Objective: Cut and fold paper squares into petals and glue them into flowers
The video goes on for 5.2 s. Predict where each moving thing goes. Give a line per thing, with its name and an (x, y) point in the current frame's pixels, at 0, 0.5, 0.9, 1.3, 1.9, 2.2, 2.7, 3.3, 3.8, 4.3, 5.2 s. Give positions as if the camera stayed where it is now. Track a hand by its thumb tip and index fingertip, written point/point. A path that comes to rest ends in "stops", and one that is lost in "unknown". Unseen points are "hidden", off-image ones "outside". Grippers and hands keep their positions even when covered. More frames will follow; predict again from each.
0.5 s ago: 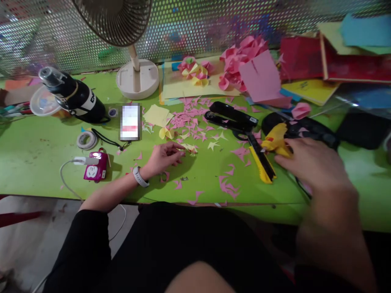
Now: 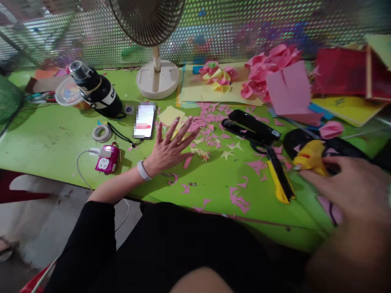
yellow hot glue gun: (312, 156) (343, 143) (246, 133) (224, 150) (219, 151) (217, 153) (215, 154) (214, 155) (213, 155) (212, 156) (318, 152)
yellow paper flower: (180, 135) (180, 135) (179, 136) (187, 135) (190, 141) (189, 141) (190, 141) (190, 141) (190, 141) (190, 141) (190, 135)
left hand: (195, 155)/(196, 132) (190, 150)/(185, 128) (173, 142)/(175, 136) (181, 141)/(182, 142) (185, 147)/(187, 148) (187, 148)/(187, 148) (186, 149)/(188, 148) (186, 148)/(188, 148) (186, 148)/(187, 147) (186, 148)/(187, 148) (184, 141)/(181, 141)
right hand: (298, 165)/(312, 160) (309, 154)/(317, 137) (226, 144)/(231, 142) (210, 160)/(211, 160) (206, 162)/(210, 158) (207, 163)/(209, 158) (207, 163)/(214, 161) (208, 164)/(217, 163) (207, 163)/(218, 163) (206, 165)/(216, 164) (296, 164)/(321, 160)

